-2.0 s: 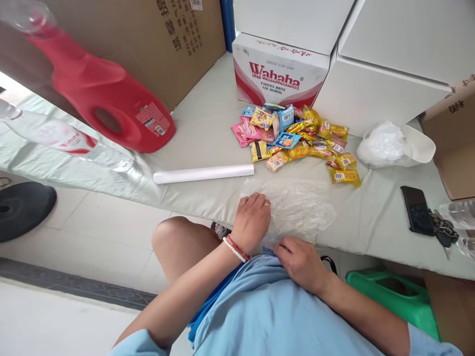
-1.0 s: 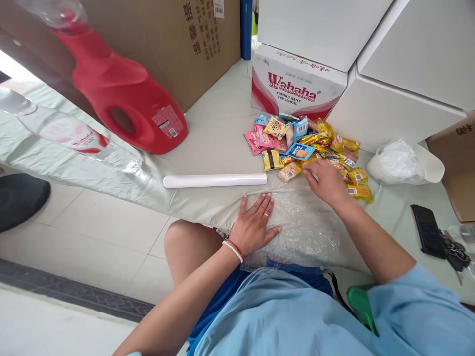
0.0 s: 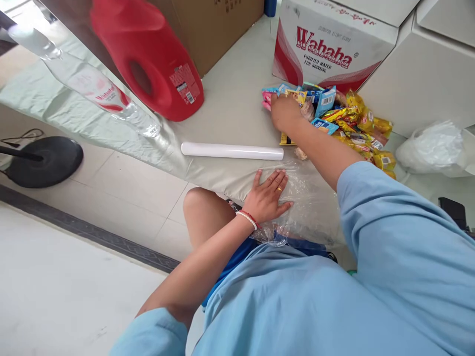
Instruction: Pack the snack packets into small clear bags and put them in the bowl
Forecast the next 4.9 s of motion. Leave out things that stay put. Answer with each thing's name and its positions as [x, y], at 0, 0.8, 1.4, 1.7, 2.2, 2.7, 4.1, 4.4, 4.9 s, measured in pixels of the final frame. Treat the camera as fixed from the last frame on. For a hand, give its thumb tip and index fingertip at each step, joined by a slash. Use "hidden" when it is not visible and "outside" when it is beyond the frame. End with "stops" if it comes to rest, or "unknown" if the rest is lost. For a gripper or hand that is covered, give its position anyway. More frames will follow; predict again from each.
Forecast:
pink snack packets: [269, 100] [372, 190] [310, 198] [305, 196] [314, 195] [307, 202] [307, 201] [307, 201] [315, 203]
clear plastic bag: [301, 203] [301, 203] [301, 203] [301, 203] [301, 203] [308, 212] [313, 199] [309, 195] [328, 196]
right hand: [272, 105]/[277, 101] [374, 198]/[379, 185] [317, 195]/[308, 187] [306, 209]/[305, 181] [310, 209]/[312, 182] [314, 218]/[312, 186] [324, 186]/[329, 195] [323, 188]/[327, 197] [327, 188]/[330, 195]

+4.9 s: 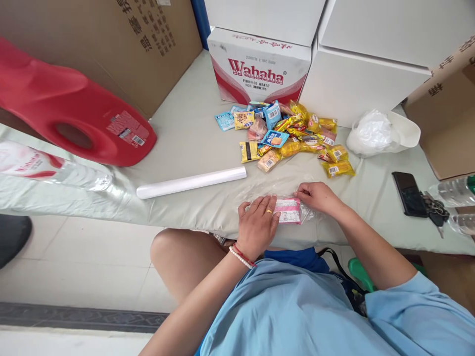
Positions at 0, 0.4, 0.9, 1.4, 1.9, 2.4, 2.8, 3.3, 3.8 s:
pink snack packets: [286, 211] [280, 212] [280, 212] [278, 215] [277, 216] [281, 210] [283, 215] [271, 209] [273, 212]
clear plastic bag: [286, 206] [281, 203] [275, 204] [280, 216] [283, 218] [290, 215] [290, 216] [271, 210] [272, 213]
left hand: [277, 213]/[278, 196] [253, 203]/[253, 189] [256, 199]/[240, 174] [246, 204]/[249, 203] [254, 212]/[250, 208] [279, 220]/[281, 220] [281, 231]/[288, 215] [280, 232]/[287, 222] [275, 215]/[266, 207]
right hand: [295, 192]/[300, 198] [277, 185]/[270, 172] [277, 185]/[274, 188] [277, 226]/[269, 224] [282, 227]/[267, 219] [284, 231]/[273, 224] [309, 212]/[313, 206] [282, 209]/[283, 215] [280, 215]/[280, 215]

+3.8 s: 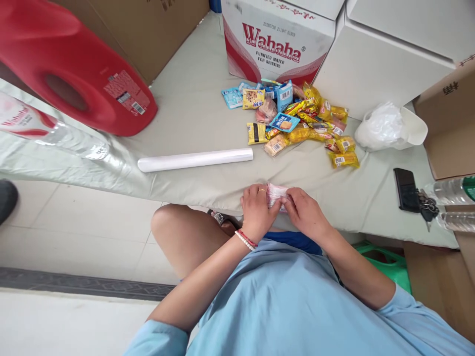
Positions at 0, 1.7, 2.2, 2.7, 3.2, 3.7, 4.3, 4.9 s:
pink snack packets: [277, 196] [400, 127] [404, 129] [410, 131] stops
clear plastic bag: [277, 196] [400, 127] [404, 128] [410, 131] stops
clear plastic bag: hidden hidden [377, 118] [411, 113] [290, 189] [286, 194] [285, 205] [274, 183]
left hand: [278, 199]/[270, 190] [264, 190]/[265, 185] [261, 191]/[264, 186] [260, 192]/[263, 188] [291, 192]/[287, 188] [271, 193]/[268, 198] [276, 202]/[273, 202] [273, 200]/[269, 204]
right hand: [284, 199]/[283, 199] [407, 119]/[411, 121] [377, 123]/[380, 117] [424, 105]/[418, 110] [291, 190]/[295, 193] [291, 186]/[291, 187] [294, 191]/[292, 190] [298, 184]/[295, 185]

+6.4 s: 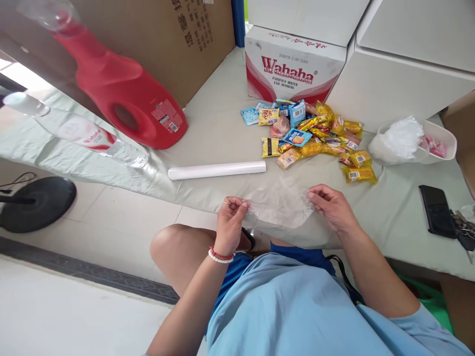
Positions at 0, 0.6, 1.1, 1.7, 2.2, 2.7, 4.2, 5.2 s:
clear plastic bag: [279, 204] [263, 199] [263, 203] [271, 208] [267, 209] [293, 206] [306, 206] [293, 207]
left hand: [248, 202]/[242, 205] [280, 212]/[274, 214] [295, 219]/[294, 222] [259, 234]/[255, 237] [259, 248]/[257, 251] [275, 221]/[265, 209] [282, 216]/[275, 200] [275, 200]/[270, 180]
right hand: [306, 194]/[307, 196] [303, 227]/[295, 224] [306, 228]/[305, 209] [322, 213]/[321, 209] [279, 186]/[282, 190] [316, 199]/[316, 203] [344, 183]/[340, 182] [258, 144]/[270, 144]

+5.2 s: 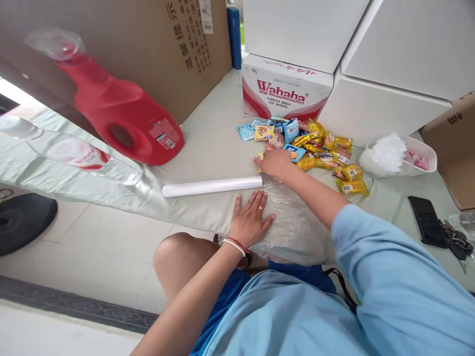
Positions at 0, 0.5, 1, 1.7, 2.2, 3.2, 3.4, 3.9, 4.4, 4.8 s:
yellow snack packet with black stripe: [262, 156] [298, 170] [288, 205] [286, 206] [286, 206] [286, 206] [293, 207] [283, 213] [287, 213] [287, 213]
yellow snack packet with cookie picture: [263, 133] [263, 133] [263, 133] [261, 133] [258, 129] [287, 201] [295, 202] [286, 210] [299, 220] [299, 220]
left hand: [273, 215]/[268, 195] [274, 215]/[268, 194] [270, 213]/[264, 194] [269, 212]/[264, 194] [269, 212]/[264, 194] [269, 212]/[264, 193] [269, 212]/[264, 193] [270, 212]/[263, 194] [261, 213]/[258, 193] [254, 259]/[258, 215]
right hand: [256, 160]/[267, 159] [289, 181]/[289, 166] [286, 195]/[284, 190] [267, 129]/[268, 123] [260, 138]/[267, 132] [288, 211]/[285, 192] [292, 211]/[292, 194] [286, 220]/[284, 200] [292, 237]/[293, 204] [310, 250]/[301, 245]

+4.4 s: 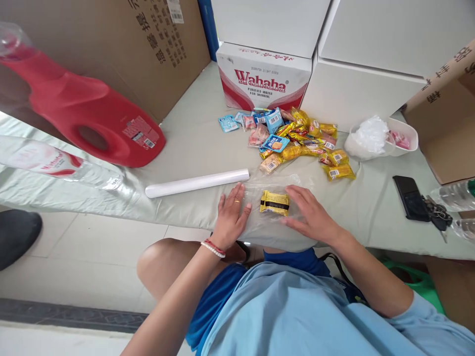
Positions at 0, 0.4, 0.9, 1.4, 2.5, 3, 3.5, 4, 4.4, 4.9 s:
clear plastic bag: [276, 210] [275, 208] [279, 208] [281, 209] [268, 205] [265, 204] [260, 205] [274, 199] [272, 195] [274, 202]
yellow snack packet with black stripe: [274, 205] [274, 205] [278, 203] [278, 202] [271, 201] [271, 202] [272, 203] [274, 199] [274, 198] [268, 197]
yellow snack packet with cookie picture: [275, 202] [275, 202] [290, 208] [287, 203] [271, 204] [270, 207] [273, 210] [278, 206] [278, 203] [268, 198]
left hand: [249, 204]/[246, 185] [245, 250]/[246, 206] [238, 226]/[248, 218] [255, 226]/[258, 224] [242, 213]/[244, 215] [241, 215]/[239, 219] [218, 211]/[214, 212] [275, 212]/[282, 206] [275, 213]/[283, 205] [248, 214]/[259, 216]
right hand: [280, 224]/[279, 193] [299, 235]/[291, 232] [316, 215]/[307, 205] [308, 200]/[303, 192] [275, 196]/[272, 195] [273, 198]/[268, 200] [272, 199]/[267, 199] [275, 185]/[271, 176] [269, 174]/[268, 177] [272, 214]/[258, 209]

